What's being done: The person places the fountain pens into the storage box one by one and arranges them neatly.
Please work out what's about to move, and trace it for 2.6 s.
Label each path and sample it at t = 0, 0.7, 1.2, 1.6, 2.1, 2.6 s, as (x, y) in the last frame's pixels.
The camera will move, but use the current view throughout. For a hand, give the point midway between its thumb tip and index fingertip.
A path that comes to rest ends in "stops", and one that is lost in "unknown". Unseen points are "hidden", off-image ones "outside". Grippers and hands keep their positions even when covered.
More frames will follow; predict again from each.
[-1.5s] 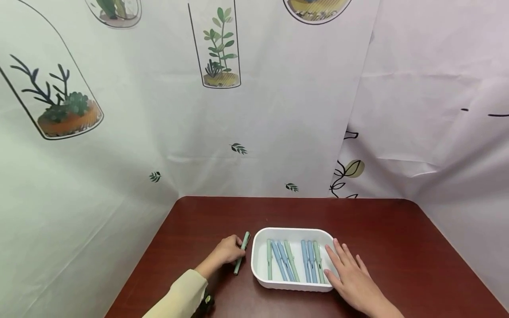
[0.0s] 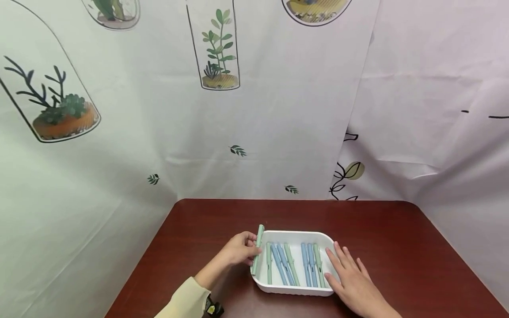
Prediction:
light green fountain pen: (257, 249) (278, 253) (289, 258) (295, 261) (298, 264) (300, 264)
left hand: (256, 250) (278, 250) (290, 256) (295, 260) (296, 264) (298, 269)

